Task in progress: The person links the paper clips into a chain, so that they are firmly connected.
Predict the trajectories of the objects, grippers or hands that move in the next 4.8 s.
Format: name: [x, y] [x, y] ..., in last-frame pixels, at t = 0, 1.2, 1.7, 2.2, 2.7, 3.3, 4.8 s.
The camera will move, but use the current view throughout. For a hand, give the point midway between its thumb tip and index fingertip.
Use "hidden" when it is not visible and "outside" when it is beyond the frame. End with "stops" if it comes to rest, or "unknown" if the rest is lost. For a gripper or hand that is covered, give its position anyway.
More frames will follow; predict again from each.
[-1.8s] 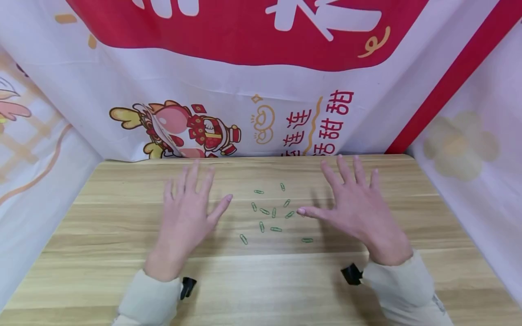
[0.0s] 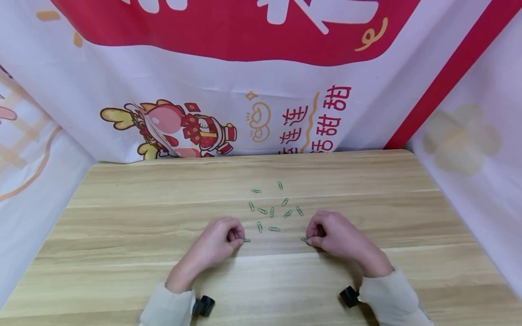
green paper clip: [245, 240] [260, 198] [266, 190] [266, 187] [268, 187] [272, 190] [270, 199]
green paper clip: [305, 239] [290, 196] [284, 186] [280, 185] [278, 185] [279, 187] [274, 199]
left hand: [239, 241] [253, 197] [258, 190] [257, 188] [259, 188] [265, 192] [267, 197]
right hand: [304, 238] [289, 198] [283, 188] [279, 185] [278, 187] [279, 187] [269, 200]

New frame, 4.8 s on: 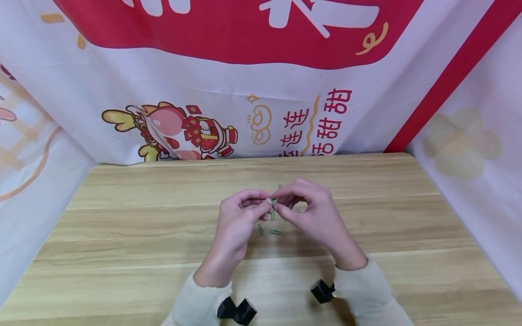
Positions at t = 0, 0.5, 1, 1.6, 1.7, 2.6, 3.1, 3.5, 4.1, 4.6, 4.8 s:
green paper clip: [275, 201] [273, 200] [278, 192] [276, 198] [276, 201] [272, 208] [257, 198] [260, 191] [268, 189] [274, 189] [276, 191]
green paper clip: [275, 232] [275, 232] [275, 232] [275, 232] [275, 232] [275, 232] [275, 232] [275, 234] [282, 210] [287, 192] [287, 191]
left hand: [268, 199] [266, 197] [264, 198] [267, 202] [266, 205] [264, 210] [250, 200] [253, 192] [260, 190] [265, 192] [266, 191]
right hand: [270, 202] [270, 200] [279, 191] [275, 198] [273, 201] [271, 206] [273, 230] [273, 233] [281, 212] [286, 196] [287, 194]

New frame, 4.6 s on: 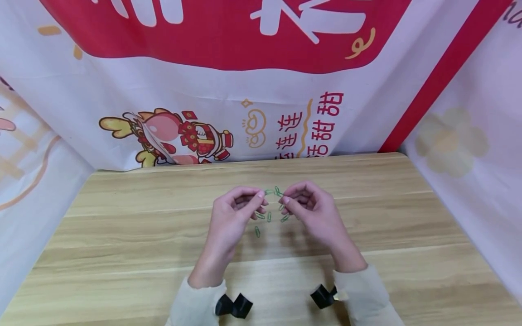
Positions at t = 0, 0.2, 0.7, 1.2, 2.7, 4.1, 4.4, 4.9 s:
green paper clip: [268, 191] [271, 193] [268, 190] [271, 193] [278, 201] [277, 200] [276, 200] [273, 200]
left hand: [260, 194] [261, 193] [259, 190] [264, 194] [272, 202] [271, 203] stops

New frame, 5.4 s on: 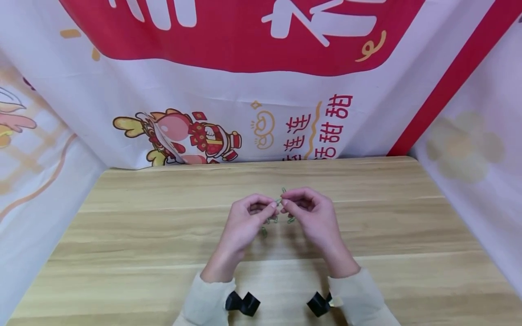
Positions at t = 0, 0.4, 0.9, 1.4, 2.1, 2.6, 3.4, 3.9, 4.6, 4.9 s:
green paper clip: [279, 202] [269, 198] [269, 195] [271, 196] [270, 195] [267, 194] [270, 194] [270, 194] [278, 199] [279, 199]
green paper clip: [303, 216] [303, 216] [303, 216] [301, 216] [302, 216] [302, 216] [301, 195] [297, 193] [290, 200] [289, 200]
left hand: [272, 204] [265, 200] [263, 198] [265, 199] [264, 199] [260, 197] [264, 198] [264, 198] [272, 202] [272, 202]
right hand: [280, 198] [291, 202] [300, 216] [300, 218] [302, 217] [302, 217] [299, 198] [297, 195] [290, 196] [288, 195]

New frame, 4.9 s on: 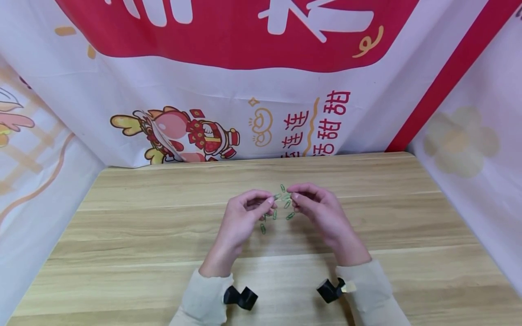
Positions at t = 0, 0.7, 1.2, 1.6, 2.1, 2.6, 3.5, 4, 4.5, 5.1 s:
green paper clip: [287, 197] [284, 199] [285, 199] [283, 199] [283, 201] [284, 201] [281, 198] [279, 197] [279, 207] [276, 207]
left hand: [271, 199] [272, 201] [273, 202] [274, 202] [275, 202] [276, 203] [275, 203] [271, 201] [270, 212] [272, 213]
right hand: [286, 192] [283, 195] [284, 196] [282, 196] [282, 197] [283, 195] [275, 198] [283, 196] [282, 196] [276, 200]

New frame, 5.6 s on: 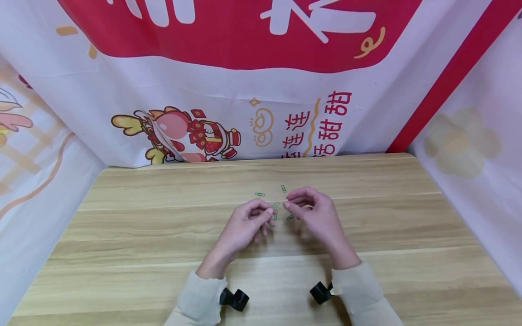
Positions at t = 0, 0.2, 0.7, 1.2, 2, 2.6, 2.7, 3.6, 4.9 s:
green paper clip: [290, 217] [290, 217] [291, 218] [290, 218] [292, 199] [289, 197] [288, 196] [284, 199] [278, 205]
right hand: [282, 201] [285, 206] [288, 216] [289, 218] [290, 200] [287, 196] [286, 196] [281, 196] [275, 201]

